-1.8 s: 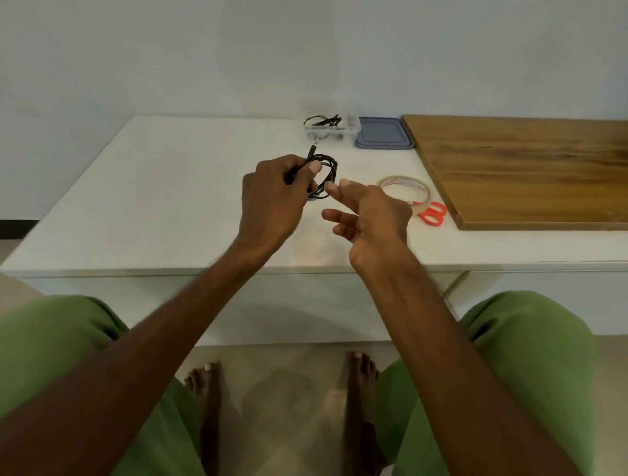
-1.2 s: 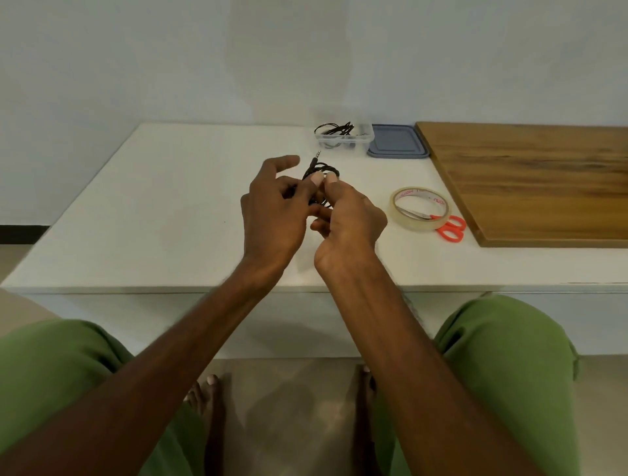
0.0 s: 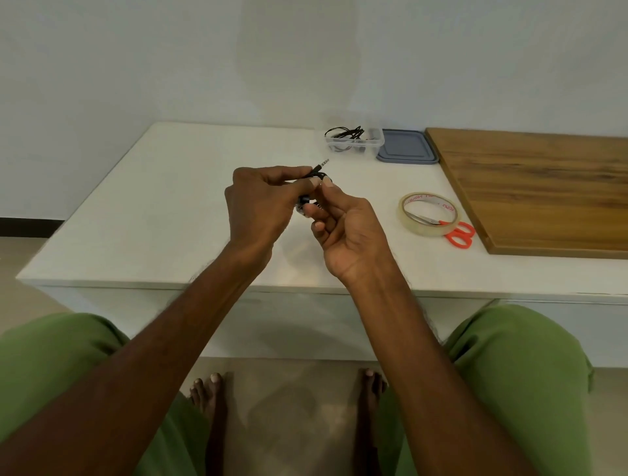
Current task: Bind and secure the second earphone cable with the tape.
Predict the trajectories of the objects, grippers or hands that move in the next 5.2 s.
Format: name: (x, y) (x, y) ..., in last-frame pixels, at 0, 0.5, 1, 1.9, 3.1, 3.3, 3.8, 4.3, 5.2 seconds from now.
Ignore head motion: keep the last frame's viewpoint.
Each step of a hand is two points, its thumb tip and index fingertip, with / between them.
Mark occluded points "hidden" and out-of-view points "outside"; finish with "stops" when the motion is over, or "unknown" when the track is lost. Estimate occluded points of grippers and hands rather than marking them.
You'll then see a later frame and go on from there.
coiled black earphone cable: (312, 192) (312, 204) (305, 209) (310, 215) (309, 206) (301, 201) (303, 209) (303, 213) (319, 205)
left hand: (314, 178)/(309, 168) (320, 184)/(308, 173) (303, 187)/(302, 180) (298, 196)/(310, 190) (300, 193)/(306, 166) (297, 185)/(285, 164) (301, 195)/(284, 165) (303, 199)/(285, 166) (276, 187)/(296, 182)
right hand: (321, 185)/(310, 186) (317, 196)/(325, 191) (311, 199)/(312, 195) (307, 195)/(306, 192) (307, 186)/(309, 191) (307, 158)/(301, 173) (294, 180)/(300, 184) (291, 187)/(299, 173) (314, 184)/(311, 181)

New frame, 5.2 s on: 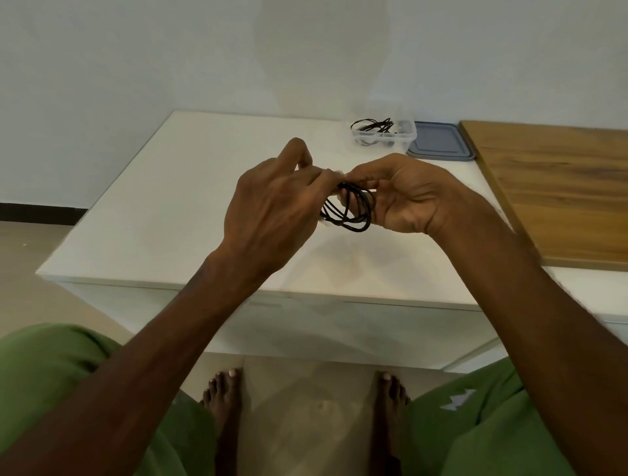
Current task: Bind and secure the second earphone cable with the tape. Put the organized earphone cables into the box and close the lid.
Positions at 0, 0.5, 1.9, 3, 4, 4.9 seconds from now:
coiled black earphone cable: (348, 206) (338, 200) (367, 126) (395, 122) hidden hidden
blue-gray plastic lid: (440, 141) (440, 141) (440, 141) (440, 123) (380, 110) (373, 112)
left hand: (304, 185)/(325, 180) (309, 184)/(307, 181) (357, 112)/(356, 119) (402, 129)/(395, 111) (359, 100)/(347, 112) (353, 103)/(356, 102)
right hand: (344, 183)/(341, 180) (327, 192)/(327, 180) (380, 117)/(381, 110) (419, 140)/(424, 140) (414, 115)/(414, 130) (372, 104)/(392, 111)

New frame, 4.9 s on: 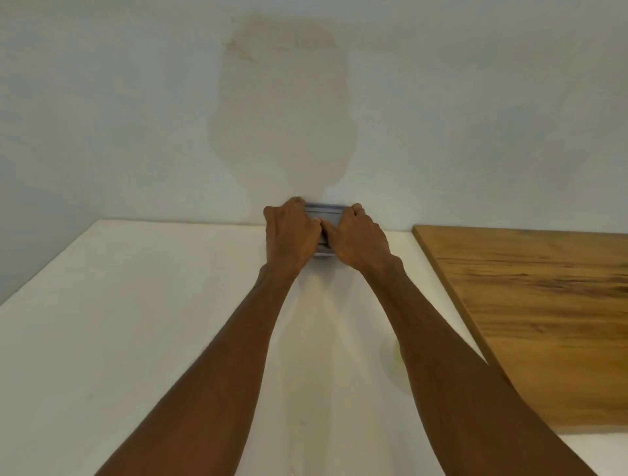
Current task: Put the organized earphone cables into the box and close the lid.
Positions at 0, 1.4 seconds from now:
left hand: (300, 216)/(304, 213) (309, 199)/(305, 209)
right hand: (320, 217)/(343, 219) (320, 221)/(328, 226)

